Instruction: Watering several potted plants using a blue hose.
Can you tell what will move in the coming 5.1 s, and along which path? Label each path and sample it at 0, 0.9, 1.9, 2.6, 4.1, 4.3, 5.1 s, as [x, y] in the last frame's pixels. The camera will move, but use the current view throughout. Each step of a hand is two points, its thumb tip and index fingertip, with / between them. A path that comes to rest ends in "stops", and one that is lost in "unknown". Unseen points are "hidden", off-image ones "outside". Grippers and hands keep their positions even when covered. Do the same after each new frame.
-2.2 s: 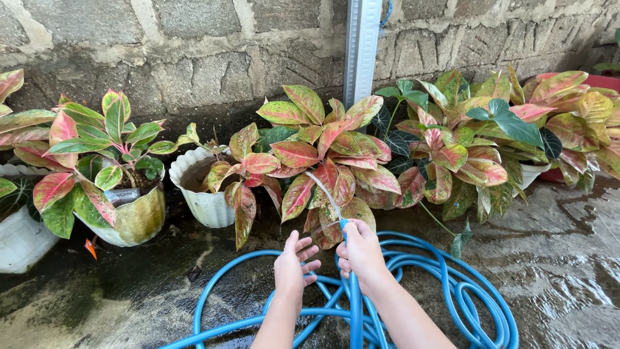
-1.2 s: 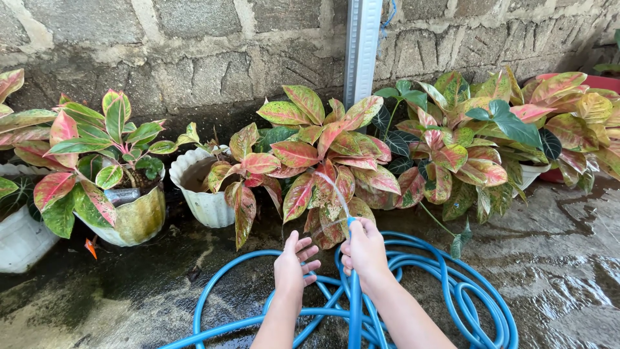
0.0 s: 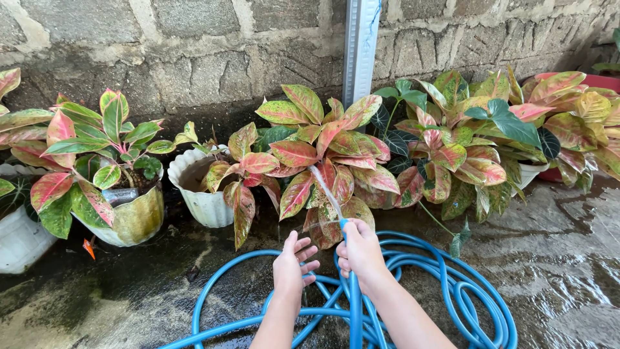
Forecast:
left hand: [294, 234]/[309, 241] [294, 234]/[310, 241] [294, 234]/[309, 241] [294, 235]/[309, 241] [316, 260]/[307, 257] [316, 255]/[307, 249] [313, 235]/[322, 244]

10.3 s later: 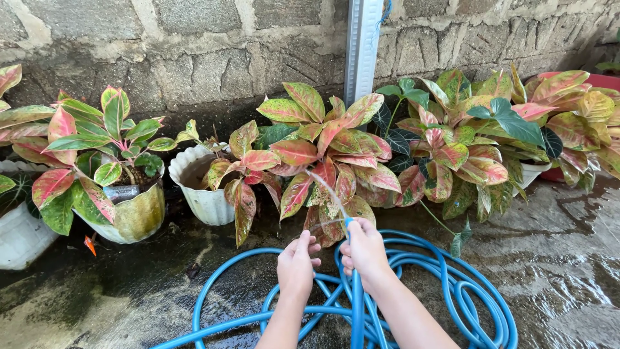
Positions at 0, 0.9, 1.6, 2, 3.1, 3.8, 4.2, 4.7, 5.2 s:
blue garden hose: [357, 296] [358, 296] [357, 295] [359, 295] [358, 296] [358, 297] [358, 298] [357, 300] [360, 308]

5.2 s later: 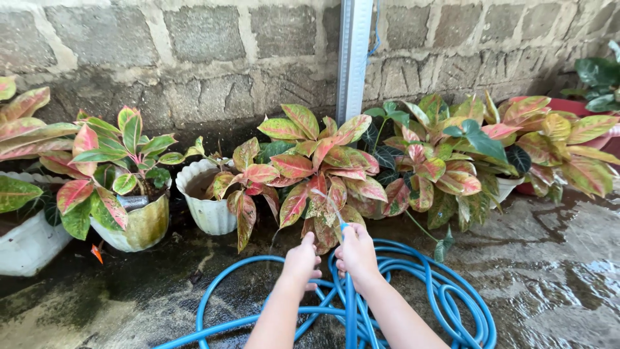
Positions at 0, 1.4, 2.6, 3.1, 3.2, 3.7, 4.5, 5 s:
blue garden hose: [351, 299] [313, 305] [339, 281] [359, 272] [361, 271] [361, 289] [377, 276] [384, 293]
left hand: [311, 235]/[316, 250] [292, 225]/[302, 244] [289, 242]/[298, 242] [292, 265]/[299, 264] [295, 269]/[302, 268] [300, 284]/[304, 281] [348, 313]/[369, 311] [380, 309]/[407, 323]
right hand: [346, 226]/[341, 227] [303, 228]/[297, 238] [325, 220]/[318, 219] [339, 214]/[333, 217] [343, 219]/[335, 220] [336, 239]/[327, 240] [336, 237]/[328, 241] [347, 241]/[337, 245]

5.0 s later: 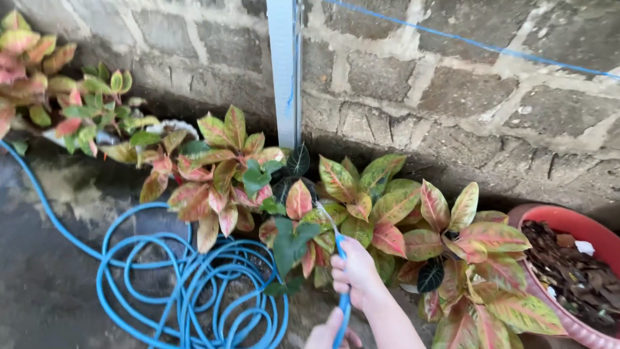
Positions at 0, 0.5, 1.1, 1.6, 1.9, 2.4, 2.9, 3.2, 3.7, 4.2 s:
blue garden hose: [344, 308] [345, 286] [366, 305] [374, 287] [369, 282] [360, 276] stops
left hand: [338, 312]/[350, 344] [337, 284]/[355, 315] [323, 234]/[342, 240] [330, 226]/[337, 229] [318, 230]/[322, 229] [325, 225]/[333, 223] [321, 232]/[331, 229] [320, 228]/[331, 221] [324, 225]/[334, 218] [326, 230]/[335, 224]
right hand: [344, 241]/[335, 235] [350, 220]/[343, 209] [360, 230]/[352, 220] [366, 219]/[357, 214] [361, 212]/[351, 207] [347, 208]/[336, 205] [339, 210]/[329, 206] [336, 216]/[325, 213] [338, 216]/[328, 213] [342, 216]/[329, 209]

